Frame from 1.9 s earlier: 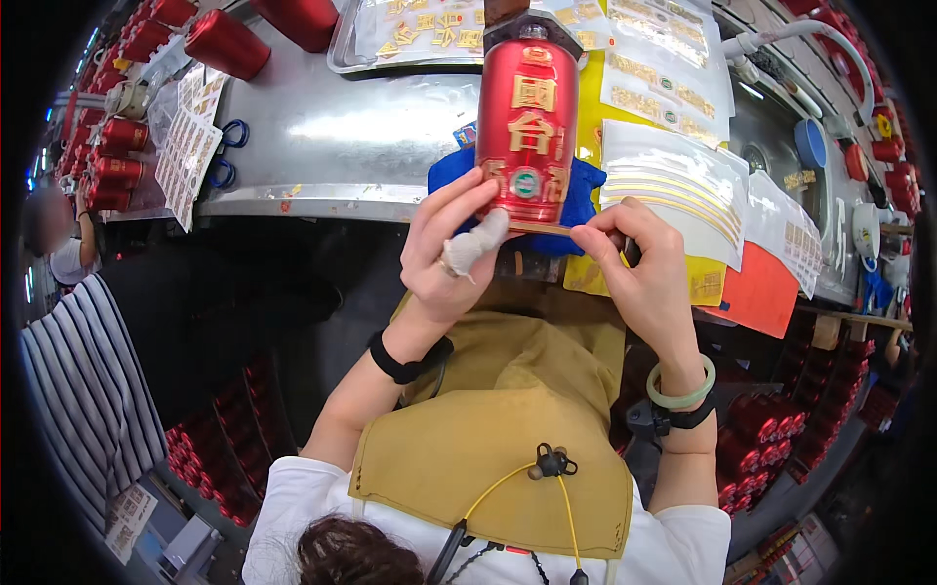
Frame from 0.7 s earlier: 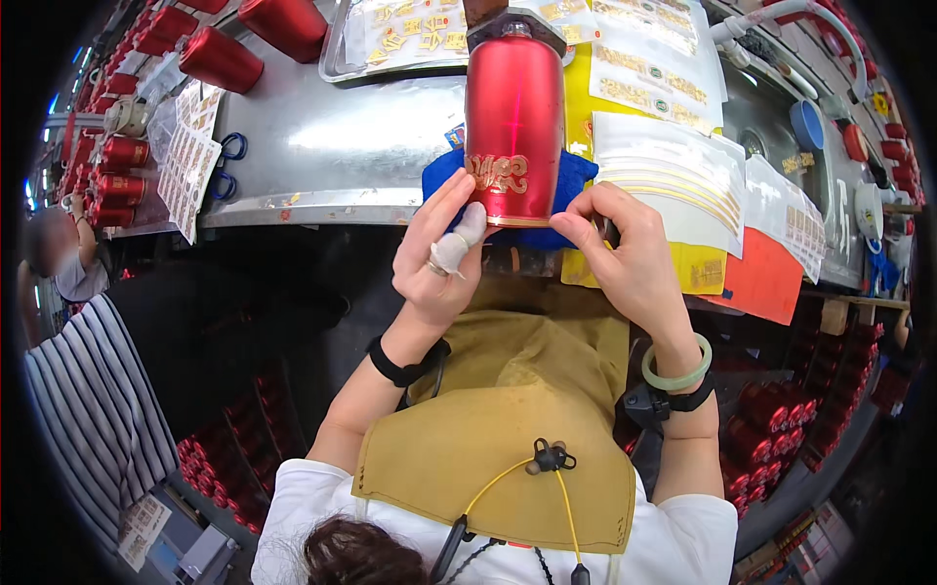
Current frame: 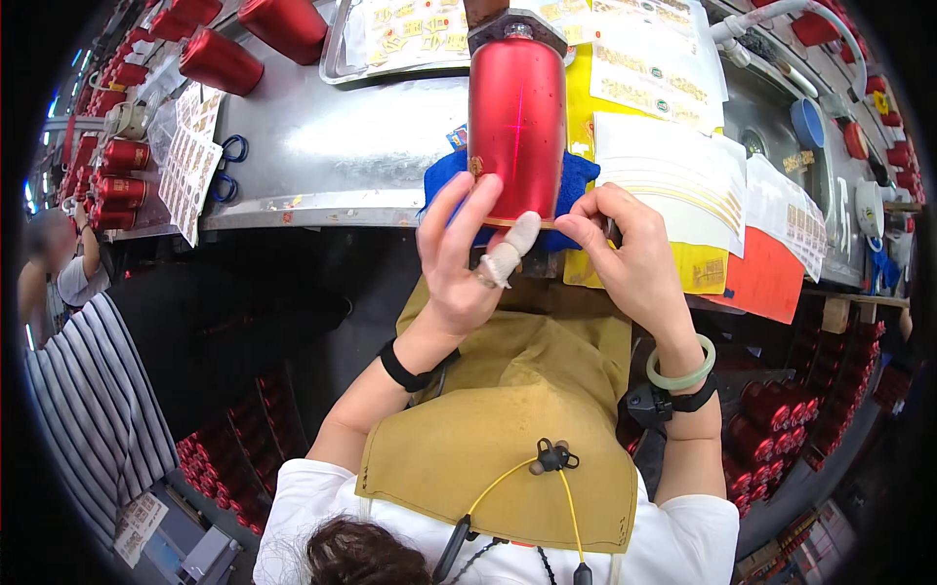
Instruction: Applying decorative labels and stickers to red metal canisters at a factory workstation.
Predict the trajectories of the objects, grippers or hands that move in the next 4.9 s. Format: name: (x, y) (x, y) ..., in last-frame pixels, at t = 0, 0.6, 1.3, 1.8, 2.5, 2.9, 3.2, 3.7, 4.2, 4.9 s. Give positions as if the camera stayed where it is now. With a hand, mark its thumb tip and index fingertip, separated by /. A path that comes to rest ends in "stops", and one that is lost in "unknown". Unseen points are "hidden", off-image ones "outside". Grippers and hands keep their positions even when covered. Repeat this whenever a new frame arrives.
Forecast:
dark green scraper: (611, 231) (591, 229) (591, 223) hidden hidden hidden (652, 119) (603, 100) (591, 109) (595, 107)
gold square-seal decal: hidden hidden hidden hidden hidden (738, 92) (559, 126) (525, 114) stops
left hand: (514, 220)/(524, 207) (512, 221)/(525, 211) (505, 225)/(518, 207) (511, 226)/(445, 166) (480, 219)/(474, 143) (524, 215)/(475, 125) (522, 230)/(464, 112) (539, 142)/(489, 84) (538, 143)/(485, 78) (512, 110)/(484, 74)
right hand: (561, 223)/(580, 225) (547, 220)/(570, 223) (548, 205)/(560, 221) (725, 195)/(734, 192) (766, 142)/(772, 151) (741, 97)/(744, 94) (592, 122)/(576, 97) (543, 87)/(572, 54) (518, 92)/(555, 63) (525, 86)/(553, 61)

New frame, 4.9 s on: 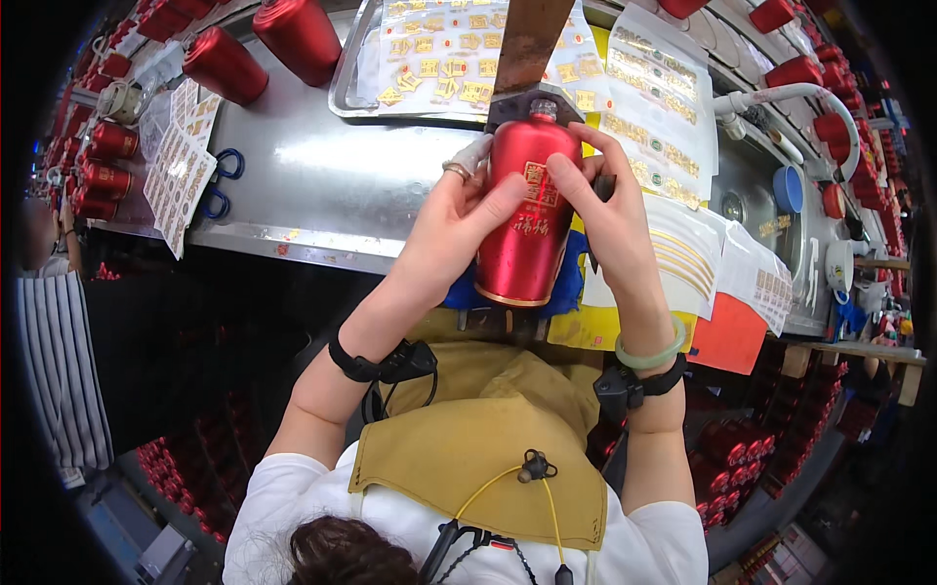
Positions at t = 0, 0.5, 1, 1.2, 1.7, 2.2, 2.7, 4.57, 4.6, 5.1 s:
dark green scraper: (602, 190) (600, 191) (564, 282) (544, 288) (543, 290) (609, 261) (611, 164) (681, 183) (687, 184) (663, 180)
left hand: (530, 192)/(501, 139) (526, 196)/(502, 142) (531, 209)/(503, 143) (527, 213)/(506, 142) (528, 213)/(504, 142) (505, 187)/(498, 139) (545, 230)/(501, 145) (498, 291)/(504, 285) (497, 292)/(501, 286) (510, 291)/(454, 259)
right hand: (543, 165)/(568, 133) (542, 169)/(566, 135) (578, 260)/(579, 232) (550, 267)/(552, 243) (546, 266)/(550, 244) (592, 182)/(585, 182) (628, 156)/(625, 124) (678, 175)/(699, 156) (687, 178)/(708, 160) (528, 323)/(509, 312)

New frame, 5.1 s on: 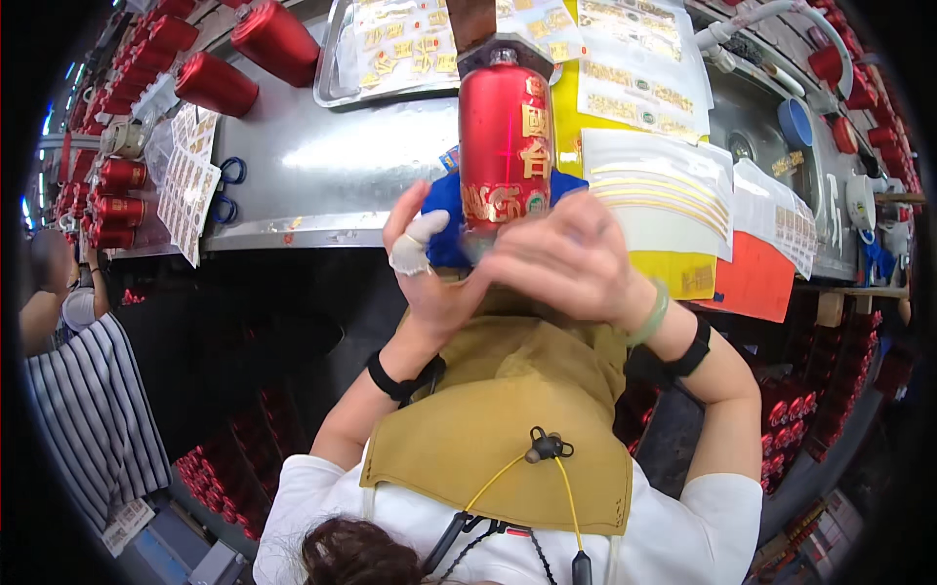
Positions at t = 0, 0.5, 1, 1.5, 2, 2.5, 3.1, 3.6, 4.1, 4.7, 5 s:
red metal canister: (505, 146) (510, 146) (509, 155) (507, 149) (498, 149) (600, 253) (654, 519) (639, 552) (644, 544) hidden hidden
dark green scraper: (639, 101) (616, 102) (594, 105) (611, 98) (629, 92) (733, 284) hidden hidden hidden hidden hidden
left hand: (507, 244)/(442, 215) (490, 241)/(458, 183) (491, 250)/(450, 169) (417, 111)/(452, 102) (524, 122)/(506, 125) (609, 332)/(646, 192) (633, 219)/(661, 179) (667, 184)/(695, 152) (669, 197)/(695, 166) (551, 231)/(581, 192) (298, 31)/(220, 32)
right hand: (523, 269)/(499, 257) (510, 252)/(496, 240) (597, 118)/(590, 97) (528, 275)/(513, 274) (630, 91)/(643, 69) (711, 298)/(710, 269) (663, 531)/(659, 532) (645, 565)/(642, 567) (649, 572)/(652, 574) (826, 323)/(826, 309) (701, 53)/(684, 32)

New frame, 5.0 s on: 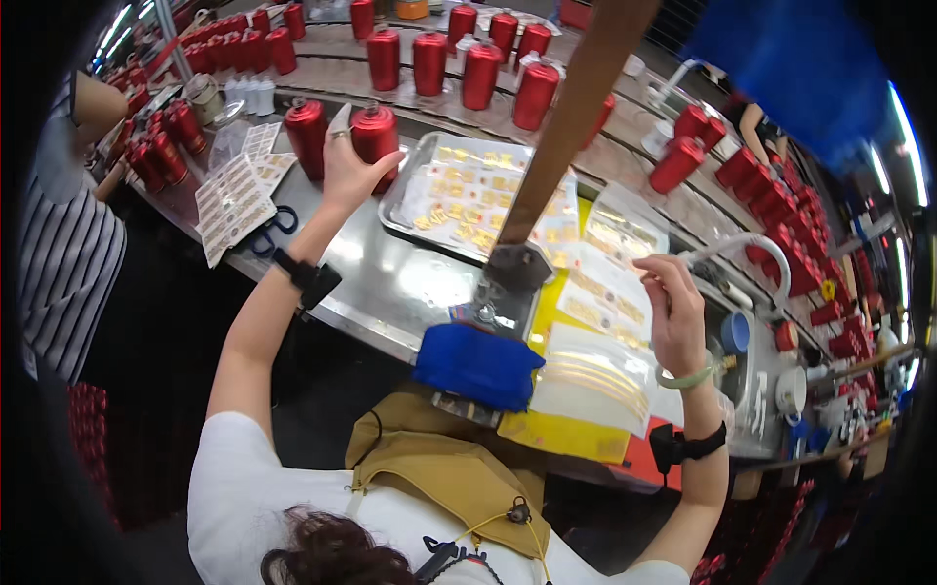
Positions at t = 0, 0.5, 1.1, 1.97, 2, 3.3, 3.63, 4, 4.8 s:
red metal canister: (376, 143) (350, 165) (501, 348) (497, 336) (497, 335) (497, 333) (496, 335) (500, 337) (503, 340)
dark green scraper: hidden hidden hidden hidden hidden (630, 300) (560, 311) (560, 307) (571, 306)
gold two-character logo decal: hidden hidden hidden hidden hidden (570, 283) (510, 310) stops
left hand: (399, 152)/(350, 107) (356, 148)/(345, 126) (488, 287)/(502, 280) (522, 331)/(489, 265) (523, 332)/(490, 265) (482, 289)/(494, 274) (506, 332)/(487, 274) stops
right hand: (649, 283)/(642, 268) (614, 279)/(607, 268) (513, 341)/(530, 314) (572, 234)/(573, 227) (571, 231)/(573, 224) (589, 285)/(592, 254) (521, 303)/(527, 275) (525, 295)/(536, 265) (543, 286)/(552, 265)

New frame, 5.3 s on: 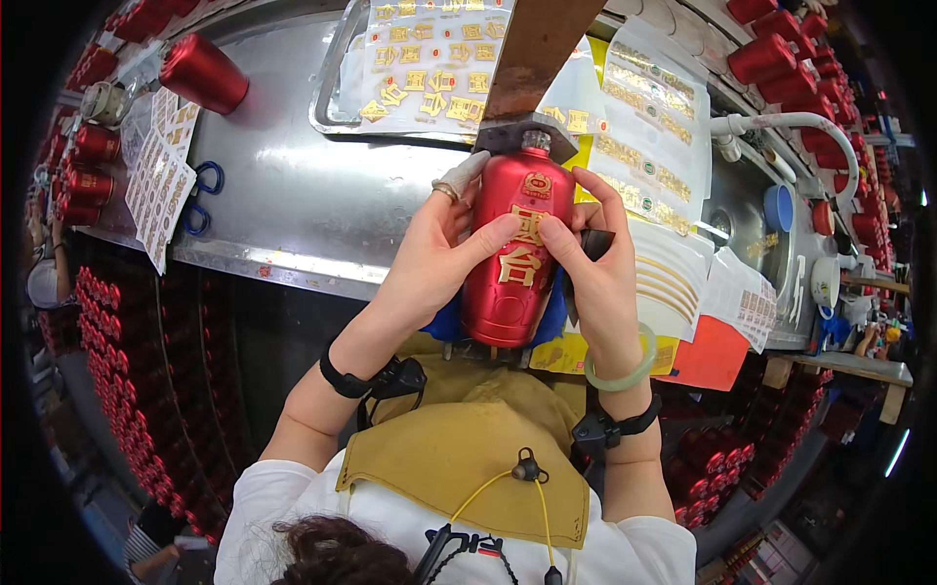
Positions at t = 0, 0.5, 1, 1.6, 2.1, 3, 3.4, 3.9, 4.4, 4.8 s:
dark green scraper: (591, 249) (594, 244) (607, 186) (574, 142) (615, 194) (592, 227) stops
left hand: (516, 222)/(490, 160) (516, 224)/(488, 157) (521, 227)/(486, 161) (518, 207)/(489, 152) (547, 171)/(516, 150) (521, 218)/(491, 152) (518, 215)/(490, 151) (511, 206)/(489, 152) (511, 215)/(484, 158) (536, 267)/(484, 169)
right hand: (537, 224)/(569, 174) (543, 212)/(567, 171) (598, 150)/(602, 132) (574, 147)/(556, 136) (575, 173)/(570, 165) (533, 222)/(559, 169) (525, 226)/(558, 167) (520, 215)/(553, 164) (532, 214)/(557, 165) (522, 216)/(555, 166)

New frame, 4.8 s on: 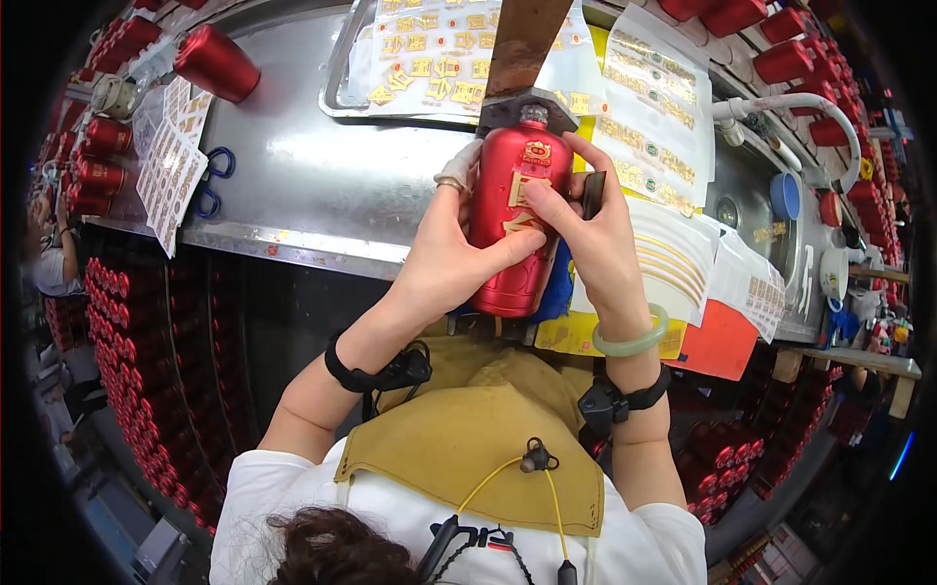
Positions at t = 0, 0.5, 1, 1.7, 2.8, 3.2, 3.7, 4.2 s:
dark green scraper: (591, 196) (593, 211) (617, 197) (587, 166) (584, 196) (605, 206) (613, 203) (659, 177)
left hand: (540, 238)/(489, 146) (508, 193)/(491, 142) (547, 224)/(503, 151) (525, 220)/(488, 151) (516, 224)/(487, 151) (514, 220)/(490, 152) (520, 217)/(493, 149) (515, 251)/(541, 180)
right hand: (525, 187)/(559, 144) (530, 222)/(567, 151) (627, 180)/(629, 131) (602, 182)/(598, 154) (571, 201)/(594, 167) (597, 210)/(616, 188) (619, 205)/(640, 180) (662, 177)/(691, 138)

